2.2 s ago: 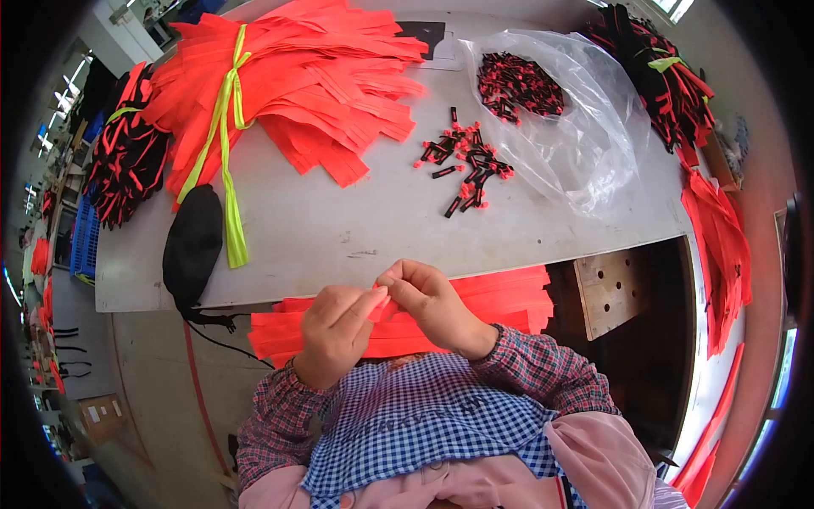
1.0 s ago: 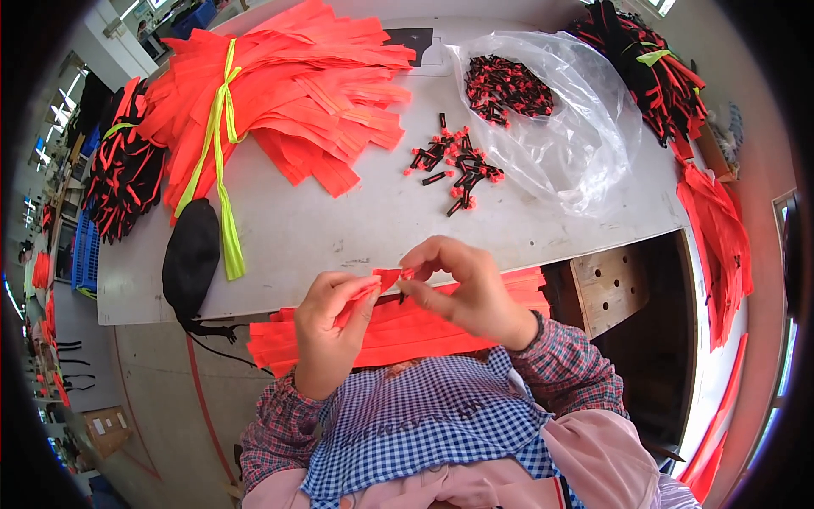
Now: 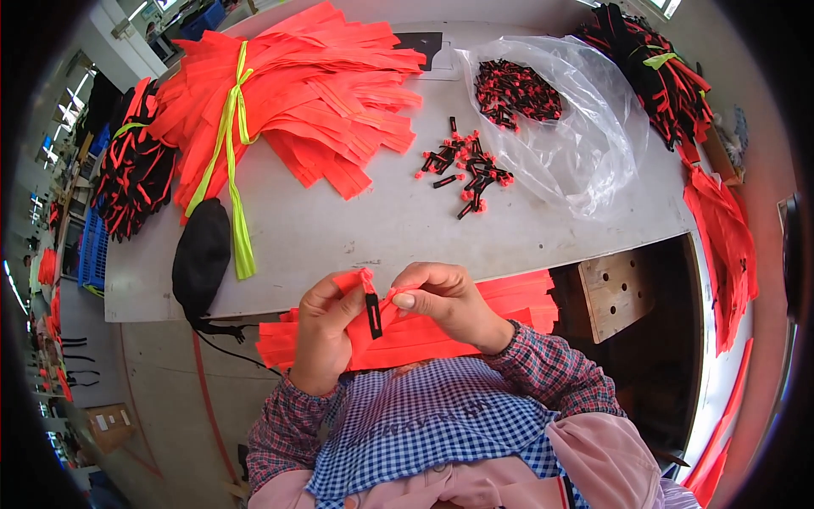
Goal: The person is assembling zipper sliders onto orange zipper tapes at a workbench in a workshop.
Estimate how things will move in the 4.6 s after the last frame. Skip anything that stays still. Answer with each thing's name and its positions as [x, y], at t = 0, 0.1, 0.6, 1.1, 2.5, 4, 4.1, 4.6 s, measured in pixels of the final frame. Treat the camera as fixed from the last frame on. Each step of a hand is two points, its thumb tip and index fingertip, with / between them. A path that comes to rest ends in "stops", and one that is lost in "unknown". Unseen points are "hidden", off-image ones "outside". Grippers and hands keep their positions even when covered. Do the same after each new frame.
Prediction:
orange zipper tape: [361, 308] [360, 309] [368, 316] [366, 329] [371, 339] [478, 161] [478, 187] [412, 327]
orange slider with black pull: [373, 309] [376, 314] [384, 330] [364, 355] hidden [357, 292] [355, 286] [422, 329]
left hand: [362, 292]/[368, 272] [361, 294]/[366, 266] [383, 314]/[388, 291] [375, 323]/[378, 307] [394, 336]/[391, 319] [320, 275]/[326, 251] [319, 284]/[327, 262] [349, 378]/[345, 373]
right hand: [401, 297]/[389, 297] [400, 299]/[390, 299] [396, 302]/[395, 308] [389, 331]/[385, 309] [394, 345]/[398, 328] [690, 93]/[666, 68] [683, 124]/[666, 101] [573, 256]/[576, 252]

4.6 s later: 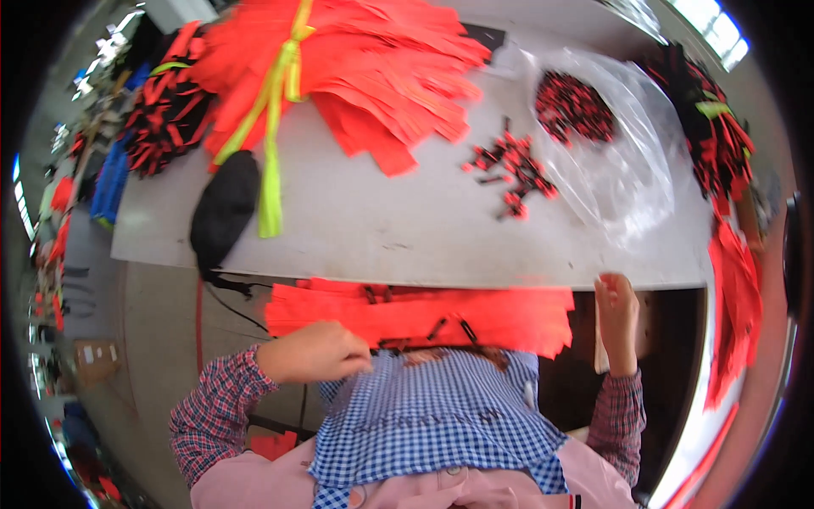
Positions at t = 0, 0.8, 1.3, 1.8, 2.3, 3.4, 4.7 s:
left hand: [358, 362]/[354, 356] [306, 461]/[312, 466] [290, 346]/[293, 345] [280, 320]/[280, 315] [270, 338]/[269, 329] [266, 314]/[259, 325] [348, 34]/[341, 35]
right hand: [601, 284]/[604, 281] [612, 267]/[614, 259] [650, 270]/[651, 262] [656, 280]/[656, 274] [661, 287]/[661, 281] [583, 252]/[585, 244] [543, 252]/[544, 246]

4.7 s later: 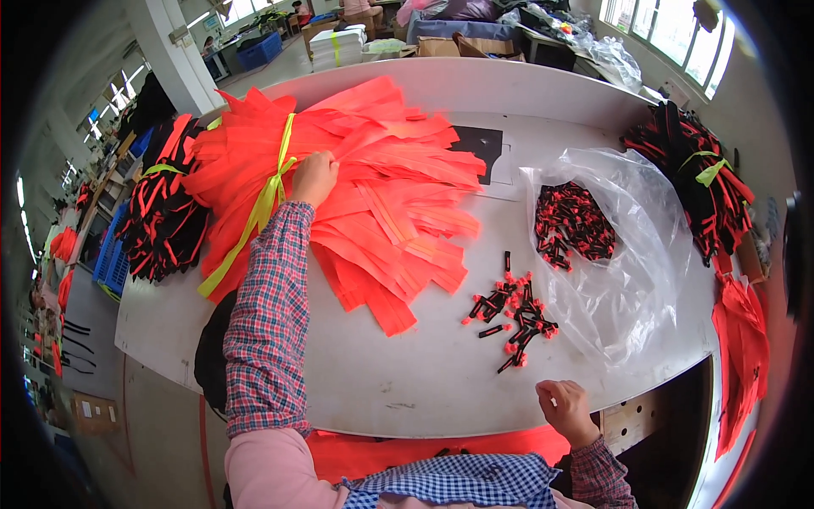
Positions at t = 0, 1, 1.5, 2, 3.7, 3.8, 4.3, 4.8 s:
orange zipper tape: [350, 172] [388, 398] [340, 490] [434, 498] [421, 495] [422, 494] [424, 496] [435, 506]
orange slider with black pull: hidden hidden hidden hidden [524, 355] [523, 354] [496, 398] [453, 469]
left hand: [338, 163]/[330, 163] [386, 416]/[421, 372] outside/[385, 463] [423, 452]/[428, 463] [381, 448]/[381, 439] [382, 447]/[382, 439] [405, 454]/[408, 445] [436, 476]/[441, 466]
right hand: [541, 394]/[543, 389] [404, 462]/[401, 454] [397, 465]/[404, 461] [443, 493]/[447, 475] [520, 357]/[527, 359] [521, 354]/[529, 357] [513, 392]/[515, 391] [442, 485]/[458, 473]

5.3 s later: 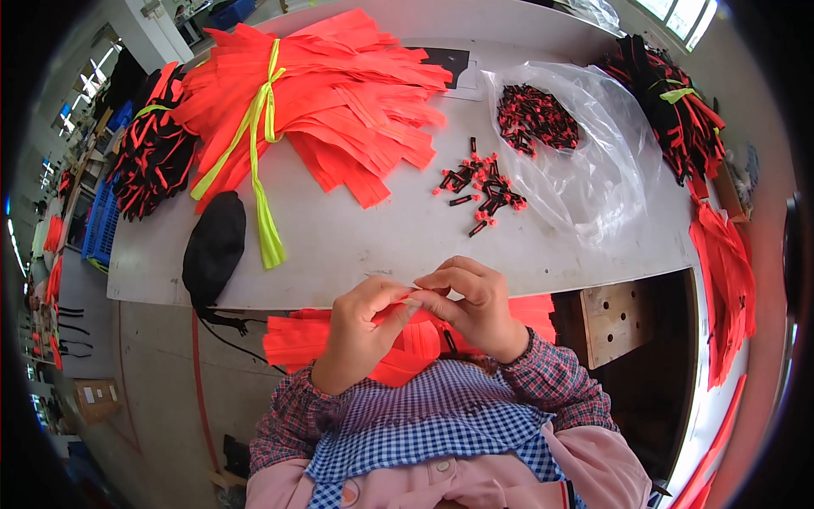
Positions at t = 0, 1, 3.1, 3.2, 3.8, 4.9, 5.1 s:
orange zipper tape: [407, 346] [410, 345] [408, 354] [408, 354] [410, 352] [365, 236] [304, 278]
orange slider with black pull: [412, 297] [384, 312] [401, 329] [402, 329] hidden hidden [304, 264]
left hand: [412, 304]/[411, 291] [388, 297]/[393, 262] [397, 330]/[403, 316] [397, 330]/[403, 316] [406, 321]/[407, 309] [401, 332]/[403, 315] [258, 258]/[270, 247]
right hand: [414, 301]/[425, 288] [429, 293]/[419, 294] [406, 341]/[412, 324] [406, 341]/[413, 324] [407, 333]/[413, 319] [433, 256]/[410, 218] [411, 365]/[399, 348]

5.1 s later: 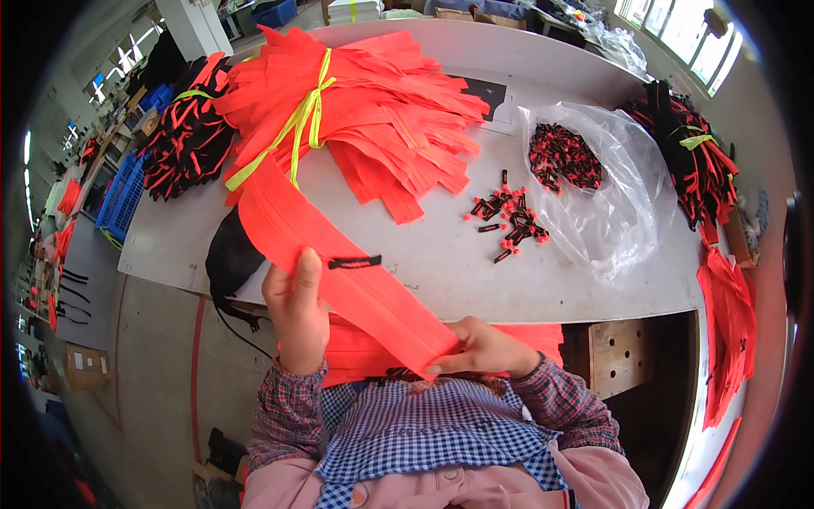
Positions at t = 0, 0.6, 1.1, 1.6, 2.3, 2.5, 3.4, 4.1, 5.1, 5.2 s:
orange zipper tape: [346, 277] [387, 319] [423, 321] [391, 301] [440, 334] [430, 331] [397, 302] [396, 294] [387, 293] [386, 293]
orange slider with black pull: [351, 263] [353, 282] [360, 271] [362, 272] [361, 286] [356, 287] [364, 286] stops
orange slider with black pull: [504, 255] [504, 255] [504, 255] [504, 255] [501, 252] [513, 253] [499, 327] [465, 326] [460, 338] [458, 341]
left hand: [308, 251]/[319, 243] [440, 354]/[438, 325] [466, 335]/[461, 313] [470, 315]/[471, 305] [456, 312]/[457, 297] [443, 307]/[440, 292] [467, 311]/[469, 299] [450, 309]/[460, 287] [445, 324]/[456, 307] [442, 326]/[454, 310]
right hand: [435, 372]/[423, 356] [464, 363]/[461, 344] [491, 292]/[490, 288] [476, 308]/[474, 322] [513, 248]/[520, 250] [525, 256]/[521, 252] [485, 315]/[484, 294] [474, 317]/[465, 314] [465, 321]/[460, 326] [463, 323]/[459, 329]

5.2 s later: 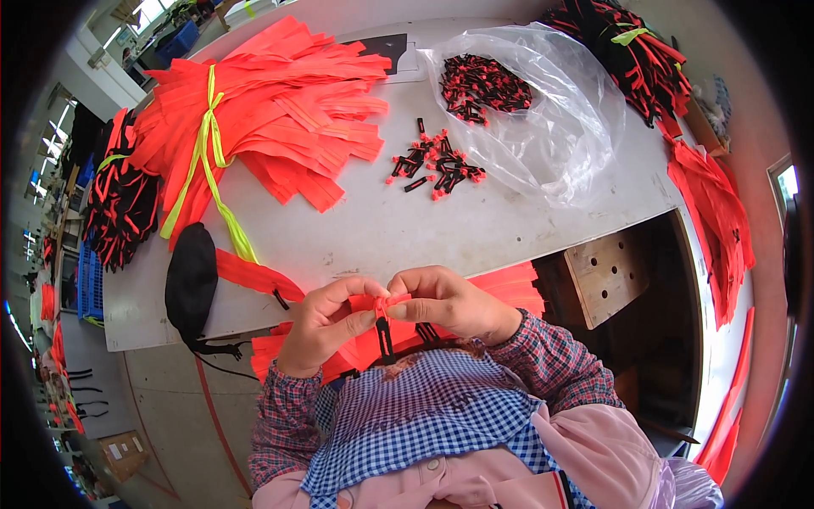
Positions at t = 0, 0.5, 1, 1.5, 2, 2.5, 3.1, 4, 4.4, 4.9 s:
orange zipper tape: [303, 298] [297, 298] [303, 298] [307, 298] [312, 300] [308, 303] [303, 302] [294, 307] [304, 308] [432, 262]
orange slider with black pull: [280, 299] [277, 300] [280, 297] [283, 295] [283, 295] [275, 300] [273, 309] [264, 308] [269, 309] hidden
orange slider with black pull: [383, 331] [384, 317] [380, 320] [384, 324] [388, 321] [408, 321] [395, 309] [407, 297] [411, 293] hidden
left hand: [372, 314]/[380, 293] [372, 310]/[370, 286] [377, 323]/[381, 307] [382, 327]/[386, 312] [394, 325]/[393, 311] [404, 312]/[398, 305] [387, 297]/[391, 289] [396, 272]/[393, 262] [408, 282]/[403, 273] [370, 324]/[355, 307]
right hand: [393, 305]/[393, 312] [389, 310]/[382, 296] [388, 331]/[385, 312] [392, 337]/[386, 316] [394, 335]/[397, 319] [403, 304]/[406, 305] [394, 275]/[399, 278] [407, 271]/[405, 270] [402, 257]/[404, 265] [624, 153]/[602, 138]

